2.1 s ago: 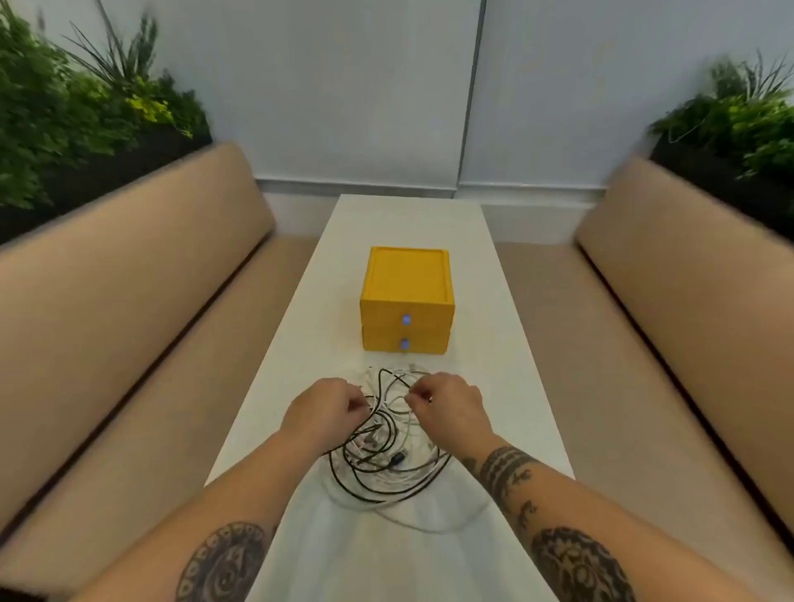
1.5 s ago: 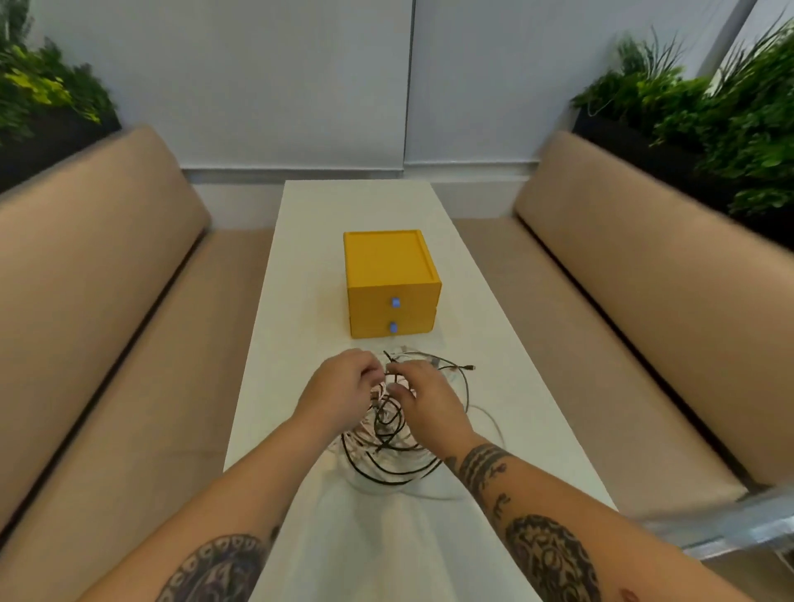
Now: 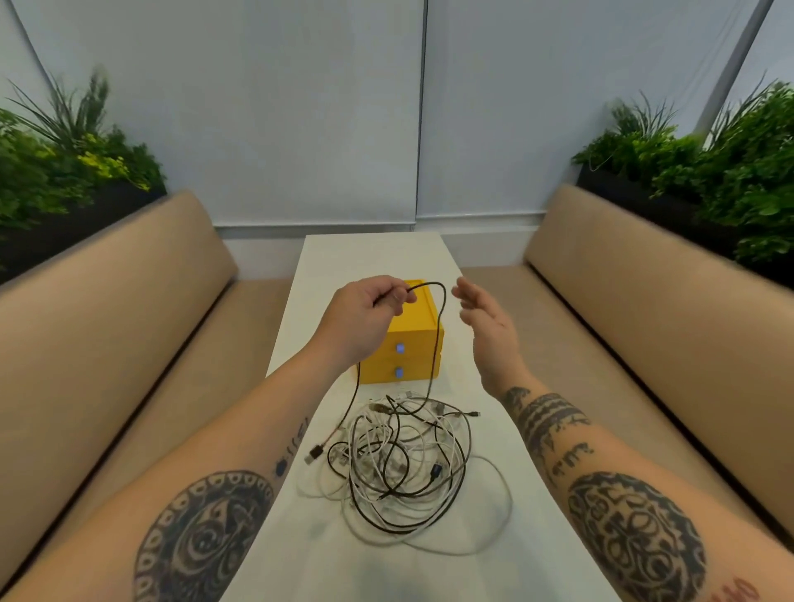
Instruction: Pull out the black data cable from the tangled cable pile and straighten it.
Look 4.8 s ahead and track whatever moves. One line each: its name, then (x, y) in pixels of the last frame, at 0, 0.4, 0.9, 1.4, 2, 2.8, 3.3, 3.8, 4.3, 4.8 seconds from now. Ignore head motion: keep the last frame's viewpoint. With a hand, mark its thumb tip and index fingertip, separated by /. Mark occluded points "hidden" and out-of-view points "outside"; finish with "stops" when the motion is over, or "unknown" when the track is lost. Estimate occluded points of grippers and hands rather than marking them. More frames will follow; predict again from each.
thin black cable with red-trimmed plug: (439, 285) (395, 321) (393, 373) (381, 380) (428, 462) (401, 519) (397, 547) (402, 543) (406, 570) (401, 581)
left hand: (398, 287)/(413, 303) (361, 319)/(371, 331) (286, 377)/(297, 389) (362, 371)/(372, 377) (263, 469)/(272, 488) (226, 531)/(239, 540) (199, 582)/(219, 573) (310, 551)/(310, 550) (328, 595)/(333, 589) outside/(333, 596)
right hand: (459, 311)/(453, 280) (416, 309)/(412, 322) (474, 361)/(465, 374) (379, 379)/(374, 394) (434, 456)/(442, 475) (583, 517)/(574, 527) (596, 522)/(589, 520) (491, 504)/(475, 497) (466, 541)/(469, 547) (456, 565)/(467, 561)

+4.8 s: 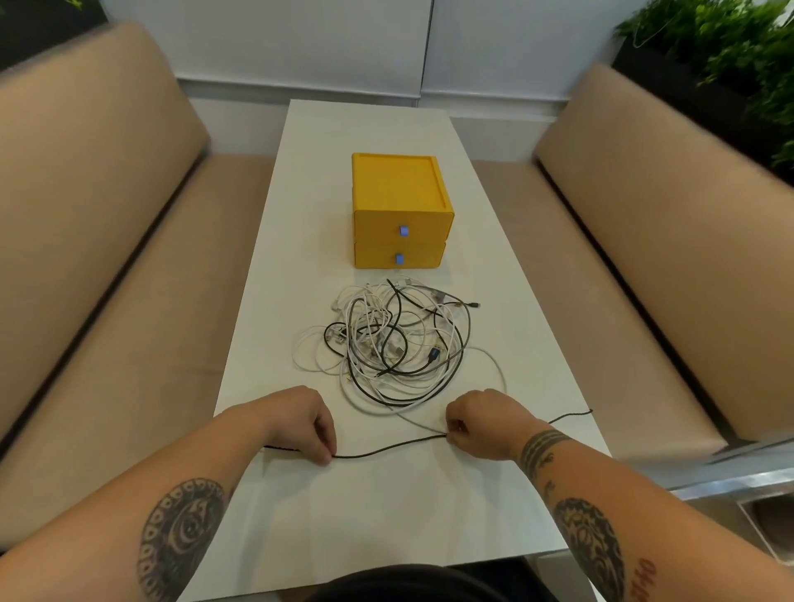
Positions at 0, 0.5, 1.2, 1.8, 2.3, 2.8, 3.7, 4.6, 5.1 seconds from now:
thick black data cable: (376, 398) (376, 398) (391, 394) (389, 385) (445, 269) (457, 235) (402, 208) (401, 88) outside
tangled pile of cables: (395, 343) (396, 340) (398, 336) (398, 328) (407, 321) (407, 321) (407, 321) (397, 322) (405, 307)
left hand: (326, 461)/(333, 454) (332, 462)/(336, 454) (380, 368)/(378, 361) (370, 326)/(369, 342) (419, 232)/(414, 219) (424, 170)/(431, 181) outside/(462, 14) (376, 259)/(375, 280) (392, 171)/(402, 186)
right hand: (449, 433)/(459, 430) (435, 395)/(437, 392) (405, 360)/(398, 349) (398, 329)/(401, 328) (420, 149)/(414, 161) (446, 84)/(442, 105) (393, 212)/(404, 187) outside/(460, 3) outside

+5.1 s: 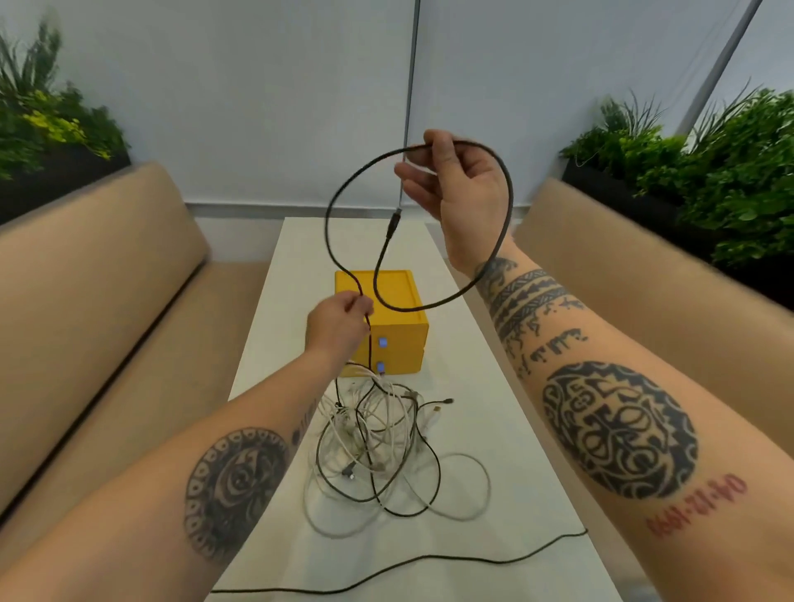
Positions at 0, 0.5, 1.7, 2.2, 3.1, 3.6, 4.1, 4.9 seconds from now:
thick black data cable: (345, 184) (386, 218) (377, 262) (421, 200) (383, 237) (379, 301) (371, 362) (419, 345)
tangled pile of cables: (375, 441) (375, 408) (374, 424) (371, 428) (381, 430) stops
left hand: (364, 302)/(374, 315) (367, 234)/(371, 235) (357, 367)/(355, 381) (342, 402)/(335, 406) (341, 285)/(346, 290) (318, 292)/(321, 293) (266, 312)/(265, 314) (271, 371)/(268, 384)
right hand: (439, 142)/(423, 143) (470, 328)/(467, 339) (395, 248)/(388, 252) (467, 177)/(455, 175) (440, 279)/(422, 289) (441, 252)/(432, 279) (412, 331)/(420, 347) (461, 332)/(458, 339)

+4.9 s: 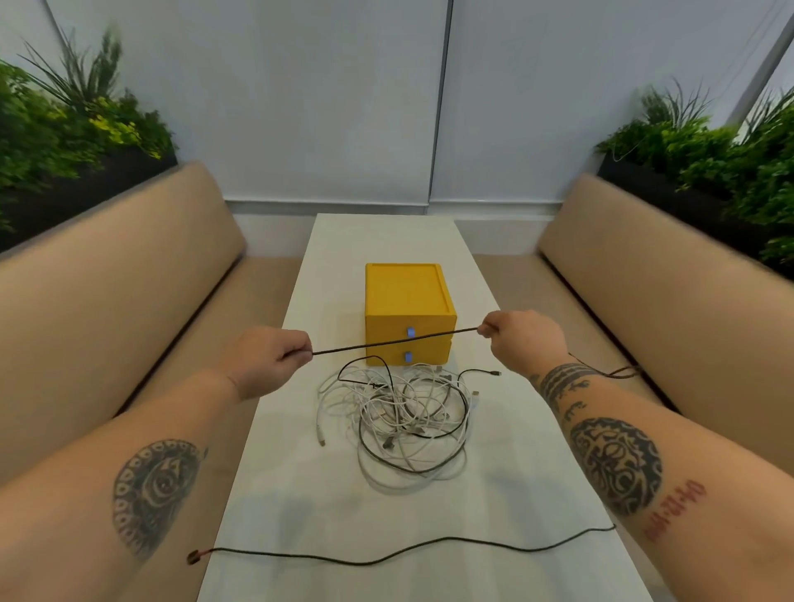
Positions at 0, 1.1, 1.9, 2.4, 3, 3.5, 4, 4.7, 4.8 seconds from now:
thick black data cable: (447, 333) (411, 329) (420, 376) (426, 396) (431, 476) (430, 502) (415, 489) (419, 462) (418, 470)
left hand: (307, 352)/(304, 364) (356, 320)/(338, 339) (305, 363)/(290, 382) (272, 374)/(262, 393) (282, 417)/(290, 428) (302, 432)/(307, 444) (316, 424)/(321, 436) (267, 461)/(278, 475) (253, 478)/(267, 482)
right hand: (488, 321)/(486, 329) (449, 327)/(451, 348) (545, 390)/(544, 411) (598, 420)/(596, 439) (571, 501)/(591, 521) (508, 462)/(514, 468) (356, 439)/(354, 434) (374, 457)/(371, 460) (376, 466)/(370, 476)

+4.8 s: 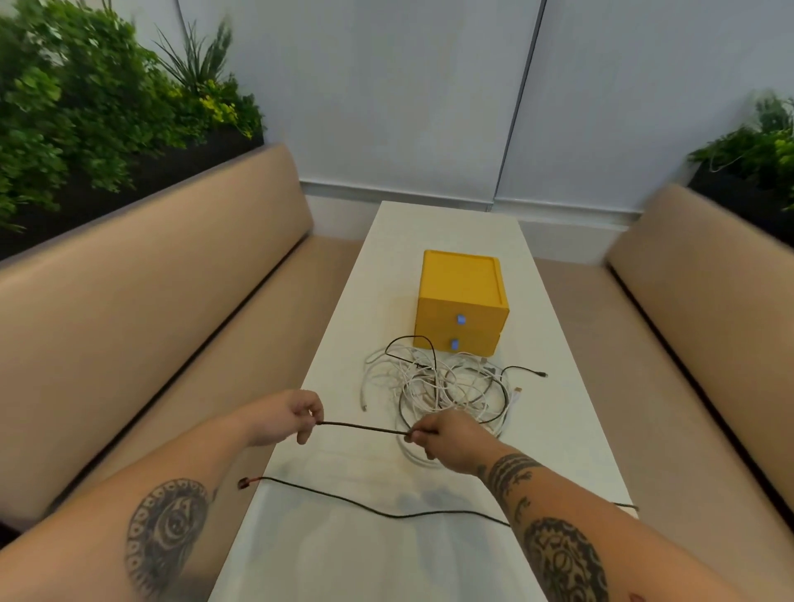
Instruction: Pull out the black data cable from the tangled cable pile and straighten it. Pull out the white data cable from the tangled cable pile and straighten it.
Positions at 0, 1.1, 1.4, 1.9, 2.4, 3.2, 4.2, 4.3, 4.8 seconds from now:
thin black cable with red-trimmed plug: (428, 513) (428, 513) (428, 513) (446, 506) (456, 518) (448, 499) stops
thick black data cable: (453, 446) (428, 493) (448, 489) (467, 501) (472, 515) (450, 514) stops
white data cable: hidden hidden hidden hidden hidden hidden (476, 250) (487, 227) (515, 238)
left hand: (304, 423)/(315, 429) (310, 474)/(307, 472) (396, 466)/(397, 456) (436, 515)/(439, 500) (422, 530)/(431, 518) (408, 401)/(391, 418) (461, 310)/(469, 317) (463, 296)/(472, 300) (451, 235)/(456, 237)
right hand: (414, 434)/(407, 442) (434, 491)/(431, 478) (455, 481)/(454, 467) (539, 523)/(525, 508) (555, 539)/(549, 533) (488, 424)/(490, 434) (488, 223)/(485, 233) (506, 198)/(503, 208) (574, 247)/(560, 256)

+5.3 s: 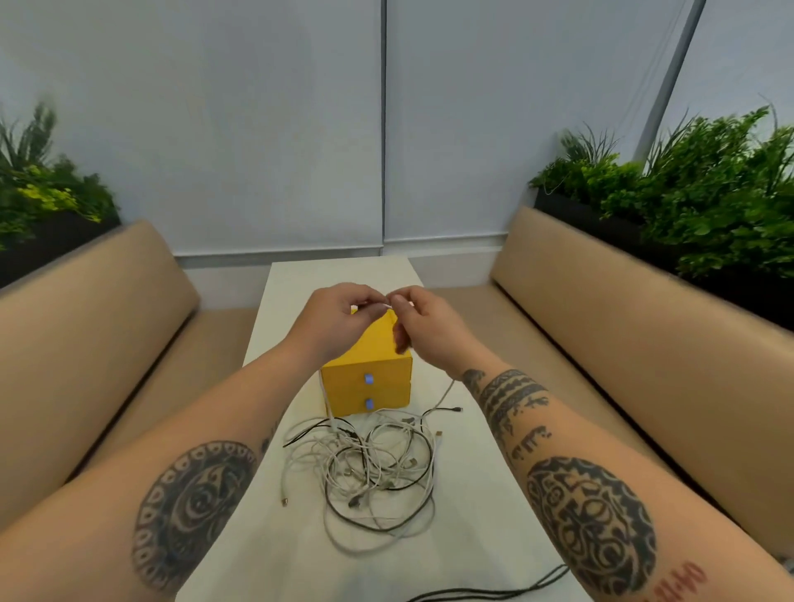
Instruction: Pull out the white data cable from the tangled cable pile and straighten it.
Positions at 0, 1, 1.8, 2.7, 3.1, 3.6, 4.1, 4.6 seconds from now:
white data cable: (387, 303) (366, 367) (371, 406) (381, 462) (337, 506) (343, 576) (337, 578) (362, 596)
left hand: (383, 306)/(390, 303) (241, 352)/(244, 361) (206, 367)/(207, 369) (258, 431)/(263, 445) (210, 496)/(213, 512) outside outside outside
right hand: (396, 294)/(385, 305) (468, 377)/(461, 387) (541, 446)/(540, 466) (407, 452)/(406, 431) (313, 499)/(321, 525) (291, 596)/outside (281, 593)/(288, 601) (429, 584)/(429, 583)

